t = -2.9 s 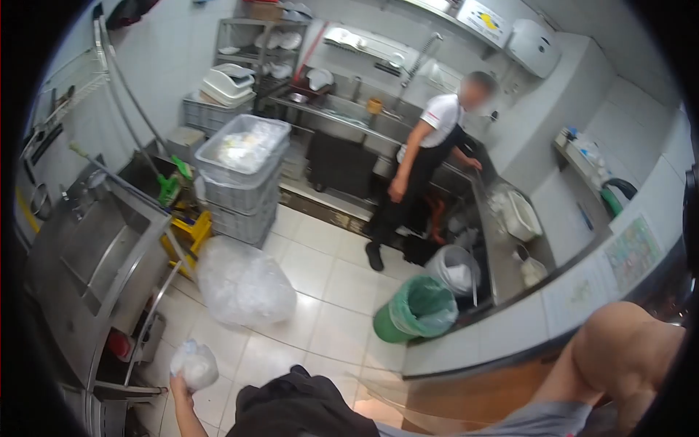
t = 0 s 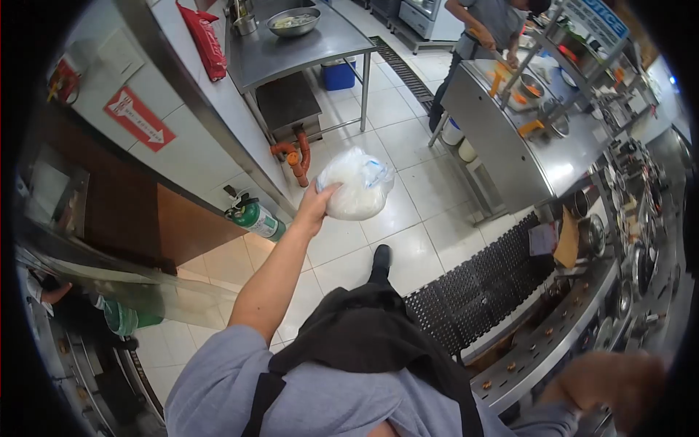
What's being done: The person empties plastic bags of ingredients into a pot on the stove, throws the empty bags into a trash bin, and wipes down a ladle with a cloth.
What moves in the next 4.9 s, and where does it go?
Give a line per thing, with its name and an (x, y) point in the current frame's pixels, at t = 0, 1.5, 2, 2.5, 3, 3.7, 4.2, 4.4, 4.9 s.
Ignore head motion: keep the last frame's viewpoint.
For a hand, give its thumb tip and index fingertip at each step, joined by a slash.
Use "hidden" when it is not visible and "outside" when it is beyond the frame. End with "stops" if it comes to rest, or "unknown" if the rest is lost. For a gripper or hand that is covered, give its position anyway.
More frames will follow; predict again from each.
clear plastic bag: (355, 185) outside outside outside (483, 3) (526, 19) (542, 35) (552, 39) (577, 54)
left hand: (336, 187)/(333, 178) outside outside outside outside (530, 19)/(531, 20) (545, 36)/(545, 38) (557, 40)/(557, 41) (580, 54)/(581, 55)

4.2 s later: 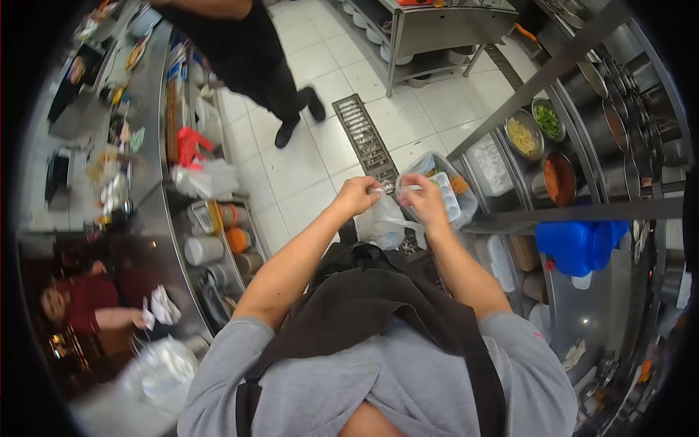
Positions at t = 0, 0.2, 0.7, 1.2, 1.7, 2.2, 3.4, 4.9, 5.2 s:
clear plastic bag: (382, 221) (389, 157) (421, 30) (488, 23) (538, 12) (566, 28) (606, 48) stops
left hand: (376, 197)/(377, 190) (392, 128)/(392, 126) (415, 12)/(418, 10) (467, 27)/(472, 26) (544, 21)/(545, 24) (569, 30)/(570, 33) (604, 45)/(604, 45) stops
right hand: (405, 192)/(403, 179) (413, 147)/(425, 135) (436, 29)/(434, 35) (512, 18)/(509, 21) (556, 10)/(554, 11) (581, 27)/(579, 28) (623, 93)/(626, 97) (613, 54)/(615, 54) (617, 57)/(617, 57)

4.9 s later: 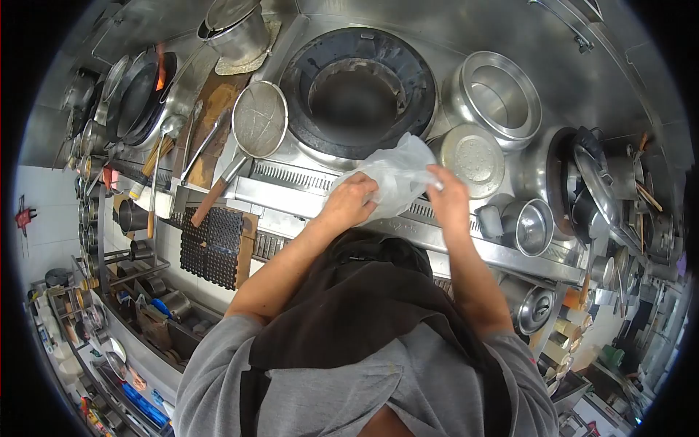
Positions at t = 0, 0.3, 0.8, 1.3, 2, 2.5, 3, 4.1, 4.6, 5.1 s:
clear plastic bag: (391, 180) (395, 181) (393, 180) (387, 188) (392, 195) (399, 197) (398, 195) (386, 194) (386, 203) (386, 203)
left hand: (372, 204)/(375, 191) (364, 227)/(362, 216) (365, 236)/(372, 219) (381, 208)/(384, 196) (380, 179)/(394, 153) (397, 177)/(396, 175) (395, 174)/(393, 170) (382, 150)/(381, 143) (382, 172)/(388, 164) (369, 172)/(378, 163)
right hand: (423, 186)/(430, 164) (444, 176)/(445, 160) (406, 210)/(398, 198) (412, 222)/(412, 218) (413, 238)/(407, 232) (420, 241)/(415, 237) (420, 240)/(416, 231) (415, 234)/(412, 226) (413, 224)/(418, 202) (433, 172)/(430, 167)

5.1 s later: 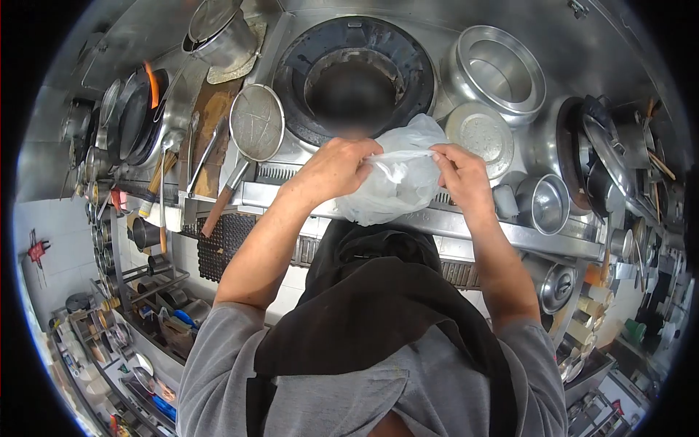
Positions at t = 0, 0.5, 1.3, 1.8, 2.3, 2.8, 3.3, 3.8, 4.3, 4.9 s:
clear plastic bag: (382, 199) (382, 199) (382, 199) (382, 199) (382, 199) (395, 194) (400, 188) (417, 166) (428, 182) (428, 182)
plastic bag with blue print: (402, 158) (409, 167) (397, 155) (402, 157) (451, 134) (451, 142) (463, 129) (529, 62) (524, 45) (543, 46)
left hand: (368, 165)/(376, 154) (348, 201)/(355, 202) (324, 166)/(340, 164) (387, 130)/(407, 125) (406, 126)/(410, 89) (383, 198)/(382, 174) (375, 176)/(373, 161) (371, 164)/(366, 147) (483, 44)/(484, 30) (533, 43)/(525, 37)
right hand: (436, 157)/(433, 153) (463, 138)/(459, 137) (468, 147)/(464, 144) (432, 161)/(432, 152) (464, 140)/(465, 138) (479, 142)/(479, 134) (496, 142)/(509, 105) (576, 60)/(574, 50) (539, 40)/(542, 42) (554, 61)/(560, 60)

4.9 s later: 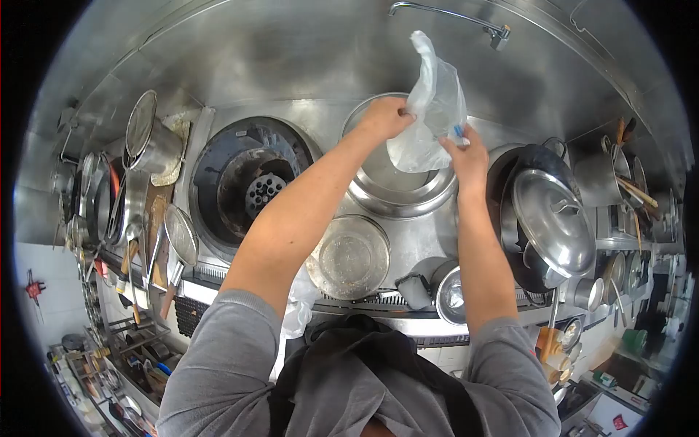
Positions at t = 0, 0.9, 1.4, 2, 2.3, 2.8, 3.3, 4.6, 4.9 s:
plastic bag with blue print: (428, 118) (377, 128) (383, 128) (400, 115) (420, 96) (404, 116) (395, 124) (396, 99) (406, 93)
left hand: (411, 119)/(406, 111) (377, 105)/(369, 99) (371, 130)/(362, 114) (378, 103)/(376, 102) (399, 88)/(396, 81) (397, 95)/(400, 88) (354, 98)/(353, 89) (365, 102)/(365, 97) (384, 129)/(384, 134)
right hand: (440, 139)/(459, 128) (418, 154)/(420, 150) (420, 129)/(421, 127) (450, 123)/(451, 119) (462, 143)/(466, 138) (412, 147)/(411, 139) (450, 162)/(447, 156) (414, 92)/(423, 91) (429, 84)/(433, 88)

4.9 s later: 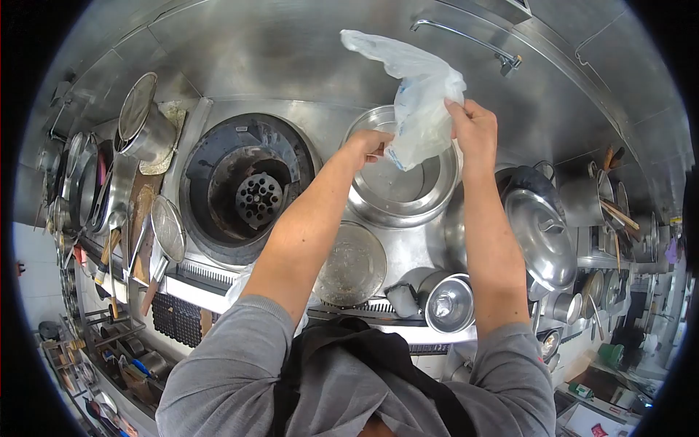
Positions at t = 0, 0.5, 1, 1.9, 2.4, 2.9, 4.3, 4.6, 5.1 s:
plastic bag with blue print: (421, 109) (439, 128) (443, 116) (451, 137) (422, 138) (414, 123) (467, 143) stops
small white plastic pouch: hidden hidden hidden hidden hidden (391, 169) (411, 159) (405, 160) (404, 161)
left hand: (391, 140)/(390, 145) (405, 144)/(403, 139) (405, 137)/(405, 139) (422, 105)/(421, 102) (392, 130)/(388, 129) (375, 123)/(377, 111) (399, 148)/(393, 148) (400, 150)/(397, 143) (401, 154)/(396, 149)
right hand: (450, 106)/(451, 109) (465, 131)/(463, 132) (483, 114)/(479, 114) (466, 156)/(460, 159) (453, 152)/(450, 161) (442, 137)/(440, 138) (487, 164)/(480, 164) (489, 166)/(483, 164) (493, 167)/(486, 168)

